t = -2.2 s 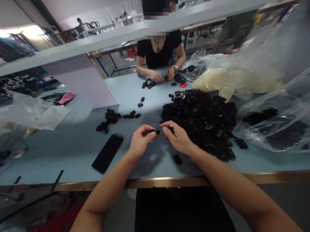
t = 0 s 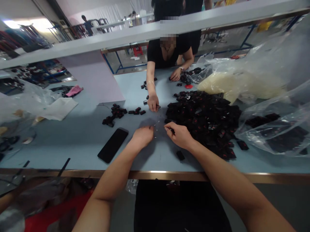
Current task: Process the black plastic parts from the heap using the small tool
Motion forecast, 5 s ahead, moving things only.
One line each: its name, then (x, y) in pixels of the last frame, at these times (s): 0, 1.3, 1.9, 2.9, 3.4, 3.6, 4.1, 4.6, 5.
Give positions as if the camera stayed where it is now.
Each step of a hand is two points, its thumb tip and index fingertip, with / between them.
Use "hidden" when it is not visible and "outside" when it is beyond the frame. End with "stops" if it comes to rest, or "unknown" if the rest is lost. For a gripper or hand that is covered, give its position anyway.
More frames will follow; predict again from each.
thin black hand tool: (172, 131) (166, 133) (174, 126) (163, 130) (168, 127) (172, 124) (175, 122) stops
small black plastic part: (143, 112) (143, 112) (143, 112) (151, 117) (155, 120) (159, 121) stops
left hand: (152, 134)/(152, 133) (161, 132)/(163, 132) (153, 129)/(156, 130) (142, 117)/(145, 110) (153, 118)/(154, 113) (157, 121)/(159, 117) (158, 123)/(160, 118) stops
right hand: (168, 130)/(163, 129) (163, 134)/(162, 135) (168, 125)/(168, 127) (164, 132)/(162, 131) (167, 128)/(163, 128) (168, 125)/(165, 124) (169, 122)/(168, 124) (169, 122)/(168, 121) (169, 120)/(171, 122)

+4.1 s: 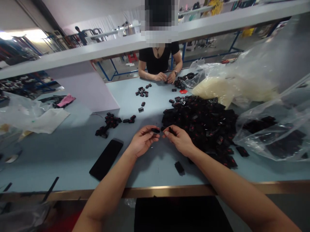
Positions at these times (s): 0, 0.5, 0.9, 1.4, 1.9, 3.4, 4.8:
small black plastic part: (155, 131) (156, 133) (156, 133) (156, 132) (156, 133) (157, 132) (162, 135)
left hand: (155, 133)/(156, 128) (156, 134)/(155, 129) (157, 134)/(155, 128) (156, 133)/(155, 128) (157, 134)/(156, 129) (157, 133)/(155, 127) (162, 140)/(158, 132)

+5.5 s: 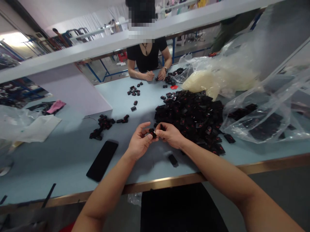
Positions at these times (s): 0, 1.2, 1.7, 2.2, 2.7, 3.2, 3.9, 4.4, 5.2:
thin black hand tool: (161, 128) (163, 129) (164, 129) (163, 128) (164, 129) (164, 128) (164, 128) (165, 125) (166, 124)
right hand: (155, 131)/(158, 132) (158, 124)/(161, 129) (158, 124)/(162, 128) (158, 124)/(162, 128) (158, 124)/(162, 129) (158, 124)/(162, 128) (164, 118)/(159, 126) (168, 115)/(160, 123) (160, 124)/(161, 125)

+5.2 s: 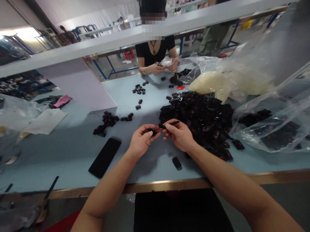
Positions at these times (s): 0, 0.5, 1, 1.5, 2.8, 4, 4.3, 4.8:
thin black hand tool: (172, 124) (173, 126) (171, 127) (171, 129) (171, 129) (165, 133) (172, 128) (179, 124)
small black plastic part: (153, 132) (155, 131) (155, 133) (156, 133) (157, 133) (156, 132) (159, 127) (161, 126)
left hand: (154, 132)/(154, 128) (156, 133)/(155, 129) (156, 134)/(155, 131) (157, 134)/(156, 131) (157, 135)/(156, 131) (156, 133)/(154, 130) (153, 130)/(154, 127) (145, 133)/(149, 132)
right hand: (166, 125)/(166, 125) (165, 128)/(164, 128) (163, 128)/(163, 129) (163, 130)/(162, 131) (163, 130)/(162, 131) (158, 134)/(157, 133) (164, 127)/(166, 129) (167, 122)/(168, 123)

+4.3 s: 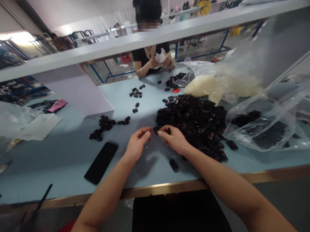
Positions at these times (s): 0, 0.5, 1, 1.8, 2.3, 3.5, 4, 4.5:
thin black hand tool: (169, 131) (175, 126) (173, 128) (162, 141) (159, 140) (158, 142) (161, 139) (159, 144)
small black plastic part: (135, 110) (135, 110) (135, 110) (135, 110) (135, 110) (144, 118) (136, 131) (138, 133)
left hand: (150, 133)/(151, 130) (143, 136)/(146, 135) (147, 141)/(150, 142) (157, 138)/(157, 137) (155, 138)/(153, 136) (143, 116)/(146, 115) (138, 127)/(140, 126) (141, 128)/(142, 127)
right hand: (161, 130)/(162, 132) (164, 125)/(165, 126) (162, 127)/(163, 128) (159, 139)/(153, 139) (159, 140)/(155, 140) (160, 142)/(156, 140) (163, 138)/(158, 137) (163, 140)/(162, 142)

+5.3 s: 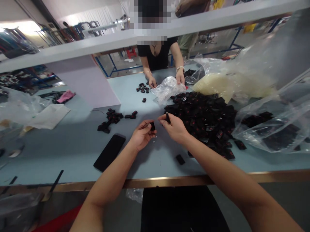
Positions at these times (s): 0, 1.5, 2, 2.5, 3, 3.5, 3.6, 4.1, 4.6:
thin black hand tool: (168, 119) (170, 126) (170, 126) (171, 125) (171, 125) (170, 126) (170, 125) (171, 124) (158, 140)
small black plastic part: (152, 126) (159, 128) (159, 129) (160, 131) (160, 131) (160, 132) (160, 132) (160, 130) (152, 124)
left hand: (153, 125)/(153, 122) (158, 130)/(157, 125) (158, 130)/(157, 126) (159, 133)/(158, 128) (160, 133)/(158, 128) (161, 134)/(159, 129) (160, 134)/(159, 130) (159, 132)/(158, 127) (152, 124)/(149, 121)
right hand: (163, 122)/(159, 121) (160, 128)/(160, 128) (160, 129)/(160, 129) (161, 131)/(162, 131) (161, 132)/(163, 132) (161, 132)/(164, 133) (160, 132)/(164, 132) (161, 129)/(163, 129) (160, 138)/(156, 138)

